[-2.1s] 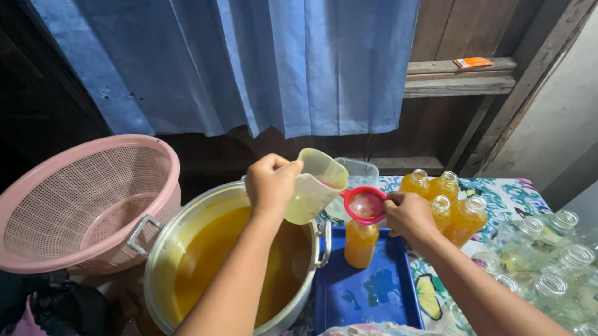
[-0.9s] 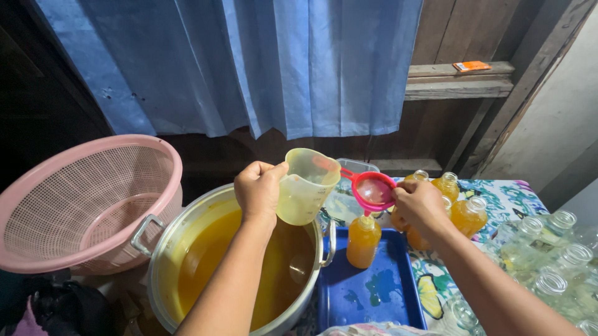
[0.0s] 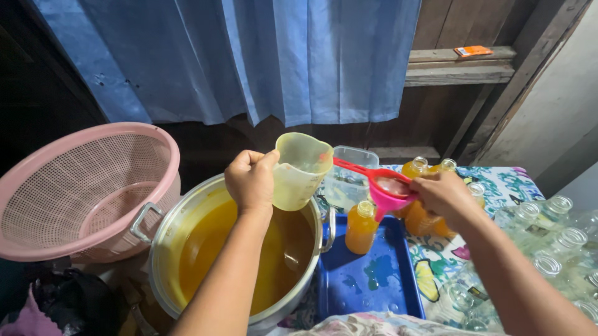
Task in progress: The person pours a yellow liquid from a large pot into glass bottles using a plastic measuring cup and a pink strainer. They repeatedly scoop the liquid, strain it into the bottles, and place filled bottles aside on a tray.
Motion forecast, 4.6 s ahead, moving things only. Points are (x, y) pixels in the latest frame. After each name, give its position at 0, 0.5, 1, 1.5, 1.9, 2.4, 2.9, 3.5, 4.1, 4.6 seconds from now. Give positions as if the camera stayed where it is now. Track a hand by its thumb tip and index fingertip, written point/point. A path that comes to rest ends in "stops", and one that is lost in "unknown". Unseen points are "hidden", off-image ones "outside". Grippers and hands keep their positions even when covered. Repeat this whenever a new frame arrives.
translucent plastic measuring cup: (300, 172) (304, 175) (310, 179) (309, 175) (313, 173) (329, 167) (352, 170) (383, 182) (390, 183) (396, 179)
pink funnel with red strainer: (391, 189) (382, 265) (371, 274) (366, 272) stops
glass bottle: (362, 229) (362, 229) (362, 229) (362, 229) (359, 229) (370, 227) (434, 209) (441, 233) (432, 239) (432, 239)
left hand: (274, 151)/(268, 167) (279, 154)/(274, 169) (286, 158)/(280, 171) (284, 156)/(280, 171) (288, 152)/(283, 167) (304, 147)/(299, 161) (328, 149)/(322, 162) (358, 162)/(352, 174) (365, 164)/(358, 175) (373, 160)/(365, 171)
right hand: (413, 182)/(411, 194) (397, 256)/(386, 258) (384, 273)/(390, 276) (380, 233)/(386, 223) (356, 221)/(362, 192) (371, 210)/(378, 187) (435, 184)/(449, 168) (444, 214)/(456, 202) (435, 222)/(448, 208) (527, 187)/(526, 184)

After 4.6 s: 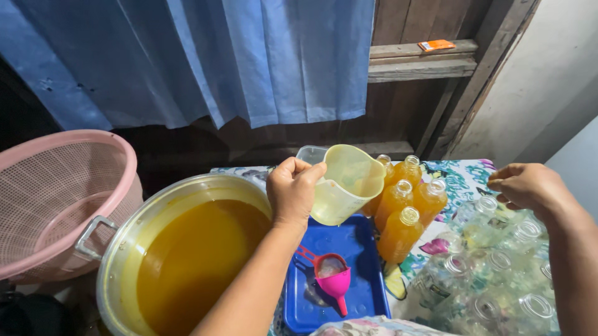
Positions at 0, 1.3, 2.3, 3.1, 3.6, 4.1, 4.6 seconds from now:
translucent plastic measuring cup: (346, 184) (348, 187) (269, 186) (257, 190) (258, 188) (250, 182) (242, 182)
pink funnel with red strainer: (333, 274) (333, 274) (333, 274) (339, 276) (324, 286) (337, 255) (351, 191)
left hand: (322, 165)/(315, 176) (323, 167)/(316, 180) (241, 170)/(234, 185) (227, 174)/(224, 186) (229, 171)/(224, 186) (221, 164)/(216, 181) (212, 166)/(207, 183)
right hand: (491, 185)/(492, 182) (442, 263)/(438, 247) (334, 219)/(341, 199) (323, 279)/(312, 257) (323, 276)/(322, 257) (332, 245)/(334, 247) (348, 207)/(353, 199)

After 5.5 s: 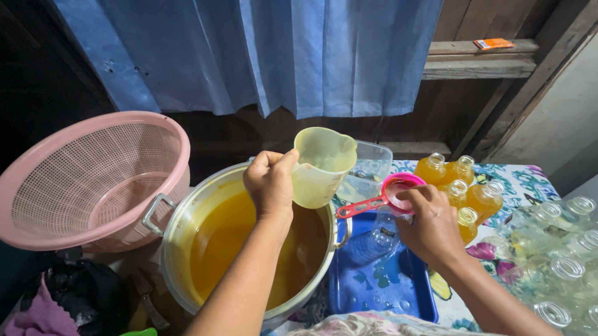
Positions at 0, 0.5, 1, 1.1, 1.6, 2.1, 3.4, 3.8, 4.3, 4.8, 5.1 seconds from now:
translucent plastic measuring cup: (321, 168) (291, 182) (258, 205) (250, 209) (257, 223) (284, 235) (305, 175) (323, 178) (351, 178) (360, 176) (364, 177)
left hand: (293, 151)/(288, 167) (265, 168)/(260, 183) (257, 200)/(248, 207) (257, 205)/(252, 210) (281, 231)/(278, 227) (274, 224)/(266, 233) (279, 150)/(271, 165) (303, 151)/(295, 164) (337, 149)/(328, 160) (354, 148)/(341, 156) (359, 149)/(348, 156)
right hand: (402, 219)/(400, 198) (333, 251)/(323, 241) (322, 275)/(323, 267) (322, 275)/(323, 267) (321, 272)/(324, 267) (320, 275)/(323, 269) (422, 197)/(426, 195) (423, 186)/(423, 185) (421, 186)/(420, 183) stops

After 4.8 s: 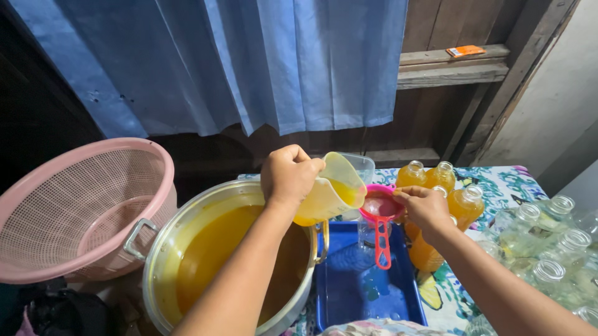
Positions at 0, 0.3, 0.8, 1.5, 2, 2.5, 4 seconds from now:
left hand: (321, 163)/(308, 172) (326, 164)/(316, 171) (331, 166)/(319, 173) (334, 166)/(324, 172) (334, 166)/(325, 172) (335, 166)/(326, 172) (338, 167)/(332, 173)

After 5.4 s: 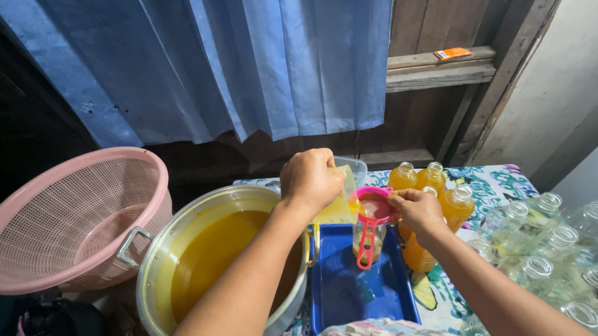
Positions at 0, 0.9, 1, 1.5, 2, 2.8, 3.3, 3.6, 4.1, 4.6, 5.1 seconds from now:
translucent plastic measuring cup: (333, 197) (337, 197) (338, 195) (336, 191) (331, 186) (337, 174) (307, 177) (272, 192) (233, 230) (199, 246) (215, 255)
left hand: (334, 173)/(330, 175) (342, 173)/(340, 172) (343, 173)/(342, 171) (351, 171)/(350, 172) (357, 167)/(358, 166) (376, 171)/(372, 169) (287, 156)/(280, 168) (250, 174)/(245, 188) (218, 213)/(211, 225) (224, 245)/(223, 241) (239, 257)/(237, 252)
right hand: (392, 195)/(391, 197) (391, 196)/(391, 197) (391, 196)/(390, 197) (391, 196)/(390, 197) (391, 196)/(390, 197) (392, 196)/(390, 198) (395, 194)/(398, 193) (385, 184)/(393, 171) (305, 264)/(297, 246) stops

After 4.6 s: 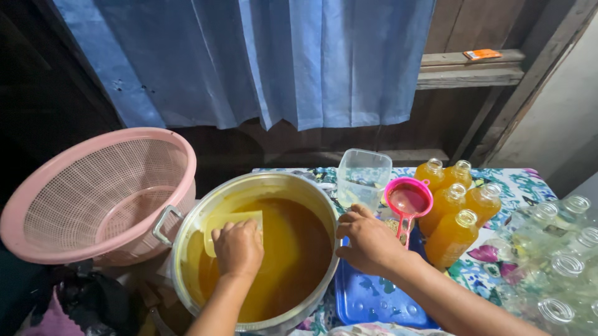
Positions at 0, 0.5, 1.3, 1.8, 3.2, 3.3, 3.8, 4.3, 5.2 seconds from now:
translucent plastic measuring cup: (234, 231) (247, 241) (278, 247) (301, 202) (375, 181) (376, 182) (383, 182) stops
left hand: (258, 231)/(256, 227) (270, 245)/(268, 240) (265, 228)/(258, 239) (284, 180)/(275, 192) (374, 155)/(361, 159) (377, 157)/(365, 161) (386, 157)/(374, 161) (387, 160)/(375, 163) (389, 160)/(378, 164)
right hand: (340, 255)/(336, 239) (339, 255)/(336, 240) (339, 253)/(337, 241) (386, 191)/(391, 183) (426, 199)/(425, 197) stops

